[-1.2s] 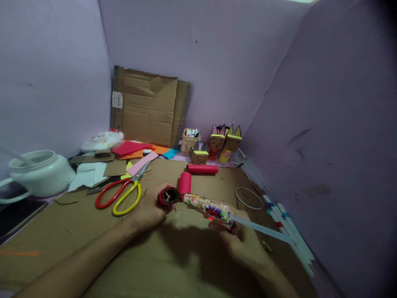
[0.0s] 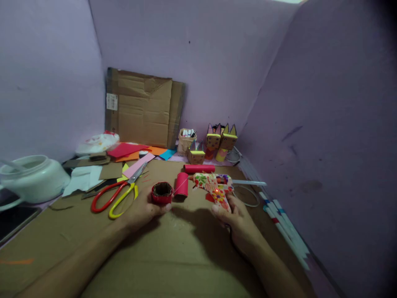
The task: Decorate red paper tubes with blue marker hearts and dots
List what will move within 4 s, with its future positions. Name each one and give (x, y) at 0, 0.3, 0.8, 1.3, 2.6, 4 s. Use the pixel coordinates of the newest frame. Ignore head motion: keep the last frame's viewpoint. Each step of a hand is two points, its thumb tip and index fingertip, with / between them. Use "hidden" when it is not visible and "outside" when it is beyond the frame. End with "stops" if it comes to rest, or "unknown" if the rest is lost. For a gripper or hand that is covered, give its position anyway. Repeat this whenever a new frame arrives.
red paper tube with notched end: (162, 195) (167, 200) (172, 202) (186, 207) (180, 208) (179, 205)
left hand: (174, 204)/(172, 195) (177, 208)/(175, 197) (181, 221)/(186, 206) (167, 212)/(176, 211) (178, 210)/(178, 201) (185, 219)/(186, 188)
right hand: (212, 205)/(208, 193) (211, 189)/(212, 190) (162, 221)/(164, 191) (170, 218)/(173, 202) (168, 220)/(172, 212) (189, 205)/(182, 191)

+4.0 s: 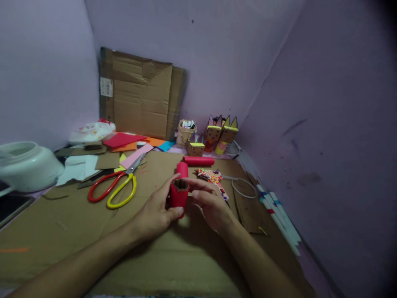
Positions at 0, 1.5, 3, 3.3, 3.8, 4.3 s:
red paper tube with notched end: (179, 195) (179, 193) (178, 199) (178, 200) (179, 203) (174, 204)
left hand: (185, 209)/(186, 179) (183, 206)/(186, 184) (179, 192)/(183, 183) (176, 190)/(179, 183) (174, 192)/(175, 189) (172, 191)/(173, 188)
right hand: (189, 195)/(182, 182) (181, 200)/(178, 181) (179, 215)/(171, 192) (181, 214)/(169, 196) (182, 216)/(165, 200) (179, 218)/(167, 195)

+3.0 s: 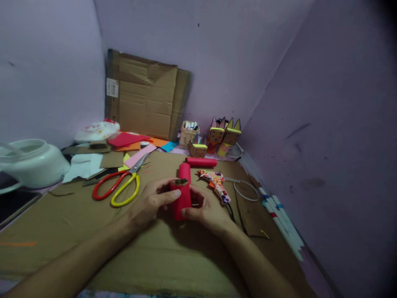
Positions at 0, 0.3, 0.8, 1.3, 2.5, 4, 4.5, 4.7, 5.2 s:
left hand: (183, 193)/(186, 183) (180, 190)/(182, 184) (178, 192)/(178, 189) (175, 191)/(176, 188) (181, 202)/(185, 187) (184, 200)/(183, 191) (182, 199)/(183, 193) (182, 199)/(183, 193) (181, 202)/(183, 191)
right hand: (182, 216)/(174, 192) (184, 215)/(172, 196) (184, 216)/(168, 200) (182, 218)/(170, 195) (177, 213)/(177, 187) (187, 198)/(193, 195) (188, 199)/(192, 197) (188, 201)/(192, 196) (191, 203)/(192, 193)

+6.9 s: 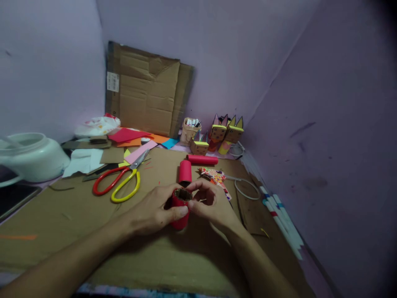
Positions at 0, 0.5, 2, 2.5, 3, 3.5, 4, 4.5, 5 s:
red paper tube with notched end: (181, 209) (179, 211) (176, 214) (170, 216) (176, 207) (179, 197) (183, 196) (182, 193) (189, 187)
left hand: (189, 210)/(188, 203) (187, 209)/(191, 203) (180, 211)/(192, 193) (174, 202)/(186, 188) unknown
right hand: (187, 205)/(187, 191) (187, 207)/(187, 195) (178, 213)/(181, 200) (176, 216)/(174, 206) (181, 204)/(182, 192) (177, 210)/(179, 189) (177, 207)/(178, 192) (179, 197)/(181, 185) (180, 197)/(184, 180)

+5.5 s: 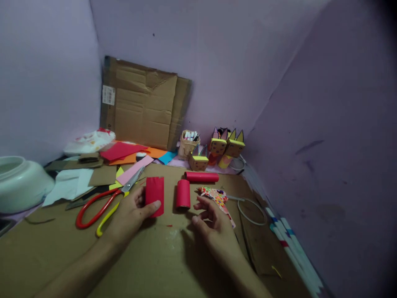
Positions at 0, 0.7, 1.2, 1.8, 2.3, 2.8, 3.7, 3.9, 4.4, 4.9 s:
red paper tube with notched end: (154, 196) (153, 183) stops
short red paper tube: (183, 195) (187, 189) (192, 208) (196, 213) (197, 221) (198, 223) (184, 205) (182, 204) (180, 204) (181, 209)
thin white tape ring: (252, 212) (252, 212) (252, 212) (252, 212) (252, 212) (252, 212) (253, 210) (251, 210) (239, 139) (188, 132)
left hand: (165, 199)/(158, 186) (190, 195)/(183, 181) (185, 220)/(181, 193) (204, 231)/(201, 217) (201, 229)/(195, 229) (199, 225)/(191, 232) (190, 211)/(185, 217) (191, 210)/(184, 216) (188, 202)/(184, 217) (187, 204)/(182, 216)
right hand: (193, 220)/(194, 199) (196, 215)/(192, 213) (196, 213)/(199, 197) (191, 215)/(191, 203) (195, 214)/(192, 208) (202, 202)/(199, 217) (263, 224)/(252, 220) (262, 226)/(252, 224) (246, 147)/(248, 148) (185, 128)/(187, 130)

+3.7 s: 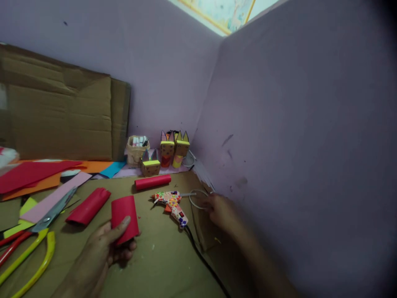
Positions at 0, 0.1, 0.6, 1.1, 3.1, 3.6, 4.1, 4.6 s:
short red paper tube: (125, 219) (122, 219) (122, 220) (130, 226) hidden (125, 218) stops
thin white tape ring: (200, 199) (199, 200) (175, 141) (134, 139) stops
left hand: (135, 222)/(132, 231) (136, 221)/(131, 230) (133, 214)/(132, 232) (136, 216)/(133, 231) unknown
right hand: (207, 208)/(200, 208) (208, 210)/(202, 211) (183, 148)/(184, 149) (130, 135)/(133, 136) (235, 228)/(233, 226) (234, 228)/(233, 232) (234, 229)/(232, 231) (237, 233)/(233, 227)

